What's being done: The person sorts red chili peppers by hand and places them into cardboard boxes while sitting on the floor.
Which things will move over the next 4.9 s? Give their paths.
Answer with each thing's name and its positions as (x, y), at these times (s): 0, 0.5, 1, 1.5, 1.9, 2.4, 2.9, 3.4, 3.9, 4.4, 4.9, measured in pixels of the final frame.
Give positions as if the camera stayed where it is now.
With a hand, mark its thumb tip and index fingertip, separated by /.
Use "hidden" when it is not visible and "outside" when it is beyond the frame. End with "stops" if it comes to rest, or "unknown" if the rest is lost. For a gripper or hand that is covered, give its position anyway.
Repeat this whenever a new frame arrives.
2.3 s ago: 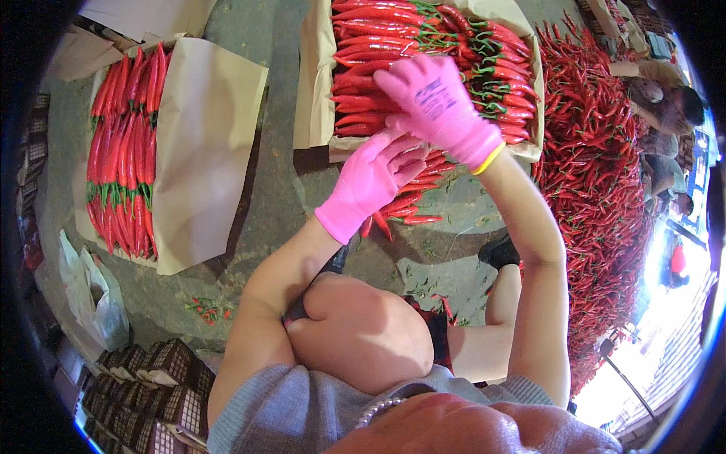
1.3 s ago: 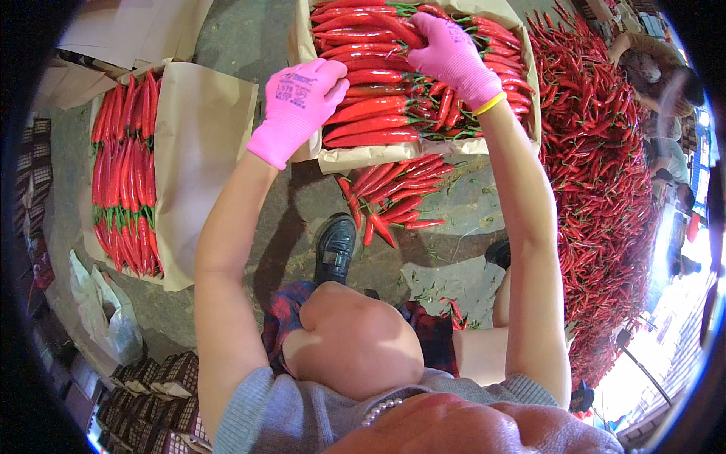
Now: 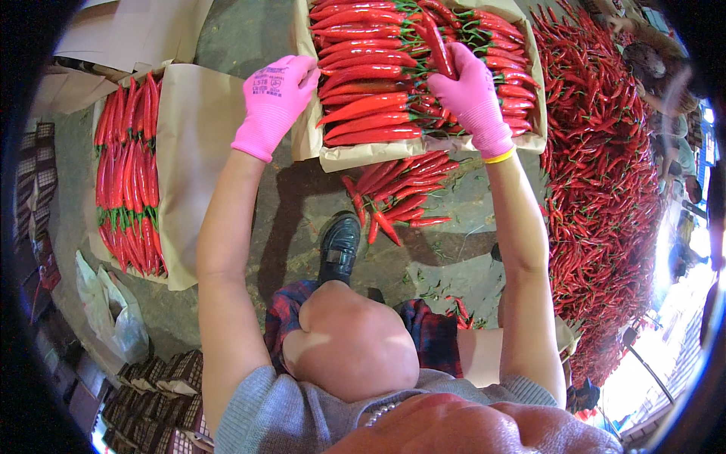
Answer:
bunch of red chili peppers: (439, 48) (500, 86) (483, 180) (442, 197) (447, 211) (436, 179) (472, 221) (427, 194) (449, 199) (441, 151) (409, 193)
left hand: (317, 72)/(311, 66) (338, 77)/(333, 64) (379, 187)/(387, 165) (396, 184)/(402, 169) (412, 152)/(409, 131) (401, 159)/(392, 147) (421, 156)/(417, 147) (425, 161)/(421, 145) (387, 172)/(383, 151) (389, 170)/(382, 156) (330, 210)/(333, 188)
right hand: (435, 78)/(442, 66) (474, 111)/(473, 88) (468, 196)/(472, 174) (441, 212)/(444, 191) (442, 226)/(445, 207) (450, 182)/(446, 173) (465, 233)/(464, 218) (439, 203)/(436, 192) (453, 211)/(458, 196) (440, 169)/(451, 157) (400, 220)/(396, 213)

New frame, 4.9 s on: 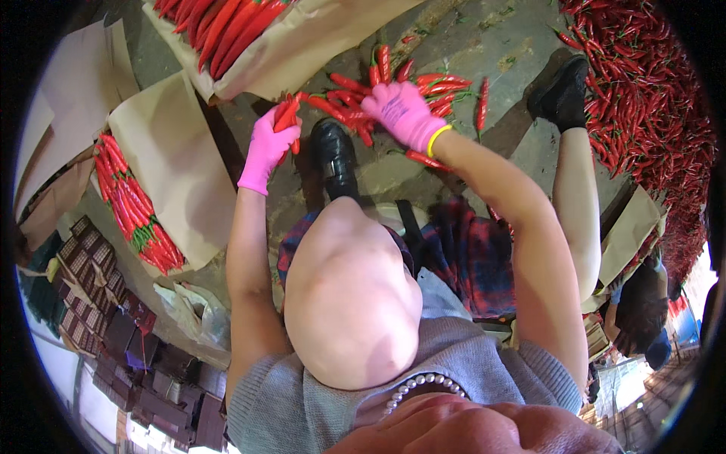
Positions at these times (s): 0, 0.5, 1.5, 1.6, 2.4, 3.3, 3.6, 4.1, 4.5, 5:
bunch of red chili peppers: (383, 70) (418, 95) (365, 113) (364, 112) (371, 123) (379, 129) (372, 128) (418, 125) (405, 128) (411, 200)
left hand: (295, 129)/(293, 107) (321, 113)/(334, 106) (359, 116)/(349, 84) (357, 116)/(351, 84) (377, 123)/(373, 96) (390, 131)/(398, 119) (384, 130)/(391, 104) (417, 126)/(424, 116) (401, 113)/(409, 102) (410, 173)/(422, 188)
right hand: (387, 104)/(380, 98) (410, 120)/(418, 89) (359, 127)/(358, 105) (357, 125)/(357, 102) (378, 132)/(381, 108) (387, 136)/(380, 119) (380, 135)/(377, 115) (421, 132)/(414, 116) (419, 127)/(410, 105) (418, 174)/(401, 186)

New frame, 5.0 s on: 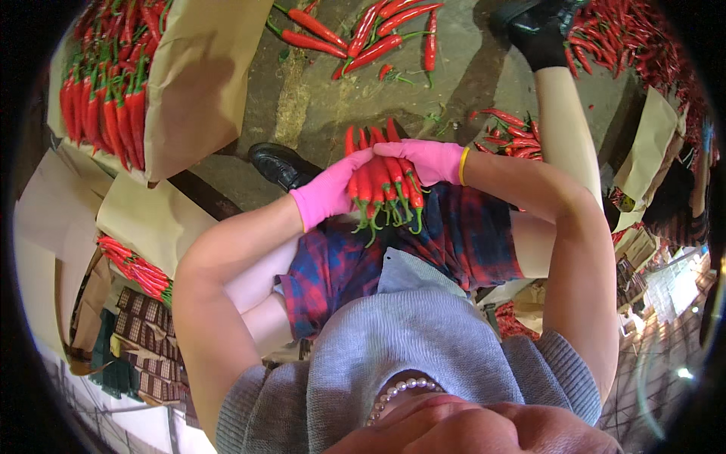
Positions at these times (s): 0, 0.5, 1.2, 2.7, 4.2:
bunch of red chili peppers: (382, 176) (387, 174) (71, 56) (90, 39) (90, 39)

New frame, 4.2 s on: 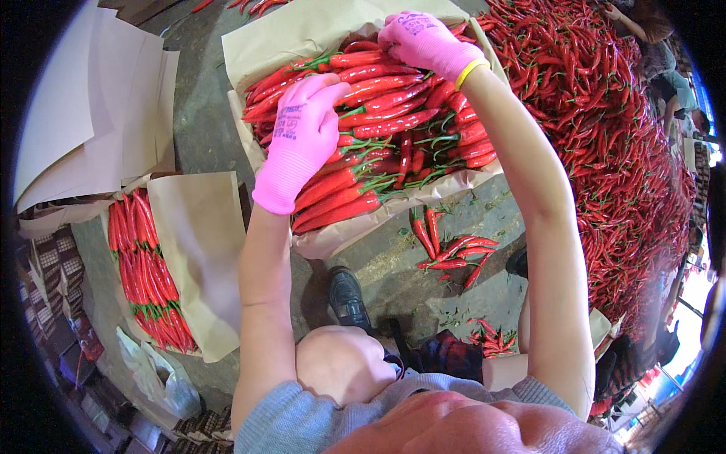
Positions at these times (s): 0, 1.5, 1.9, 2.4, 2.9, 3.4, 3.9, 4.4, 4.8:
small bunch of red chili peppers: (454, 250) (454, 250) (435, 274) (458, 248) (468, 290) (440, 234) (400, 231) (417, 147) (396, 143)
left hand: (322, 104)/(338, 80) (414, 224)/(424, 216) (432, 234)/(424, 219) (420, 237)/(420, 219) (472, 243)/(479, 227) (448, 256)/(450, 233) (408, 221)/(414, 211) (435, 166)/(435, 113) (394, 193)/(400, 161)
right hand: (392, 47)/(386, 43) (475, 281)/(479, 275) (436, 278)/(437, 269) (457, 264)/(462, 251) (458, 304)/(465, 293) (446, 264)/(451, 234) (417, 238)/(408, 211) (466, 182)/(444, 171) (447, 189)/(443, 164)

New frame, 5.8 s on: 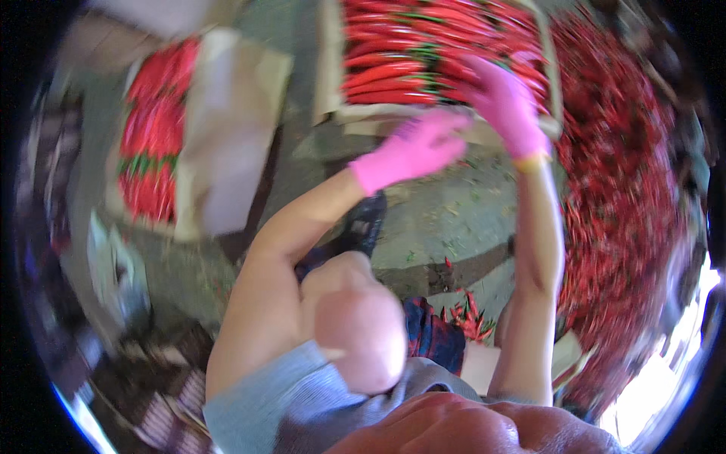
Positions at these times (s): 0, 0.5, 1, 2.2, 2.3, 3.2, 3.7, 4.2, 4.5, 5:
large clump of red chili peppers: hidden hidden hidden hidden hidden (623, 227) (629, 214) (623, 204) (612, 204) (541, 216)
left hand: (458, 148)/(465, 126) (420, 295)/(445, 277) (359, 235)/(360, 223) (395, 216)/(400, 203) (398, 225)/(404, 209) (553, 204)/(554, 198) (643, 202)/(647, 177) (640, 203)/(649, 179) (632, 209)/(637, 195) (518, 211)/(533, 210)
right hand: (472, 86)/(473, 62) (520, 370)/(526, 359) (485, 290)/(495, 282) (440, 314)/(443, 307) (455, 317)/(459, 311) (503, 296)/(507, 291) (639, 237)/(637, 239) (646, 227)/(644, 220) (630, 226)/(627, 219) (559, 266)/(576, 249)

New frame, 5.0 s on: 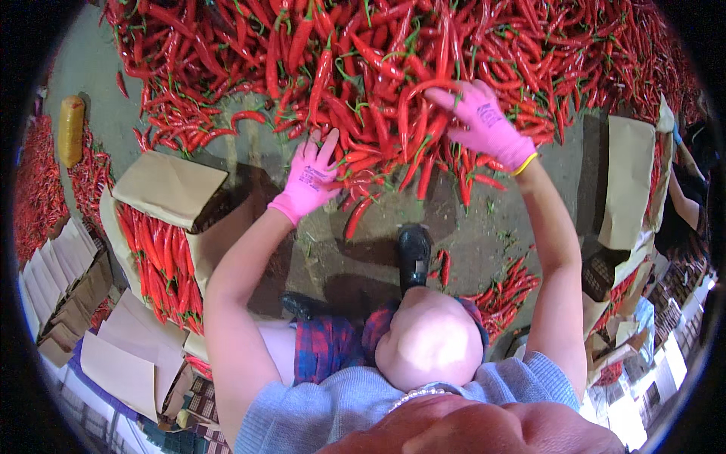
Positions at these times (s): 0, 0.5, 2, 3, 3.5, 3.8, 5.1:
large clump of red chili peppers: (380, 108) (351, 122) stops
handful of red chili peppers: hidden hidden (345, 237) (283, 81) (313, 187) (287, 208) (337, 235)
left hand: (337, 184)/(344, 154) (316, 215)/(325, 185) (349, 233)/(354, 221) (294, 82)/(286, 78) (321, 183)/(328, 173) (290, 211)/(289, 187) (331, 233)/(335, 209)
right hand: (457, 128)/(435, 91) (419, 125)/(408, 88) (375, 233)/(375, 223) (349, 133)/(359, 114) (323, 211)/(309, 169) (382, 61)/(384, 44) (328, 135)/(337, 119)

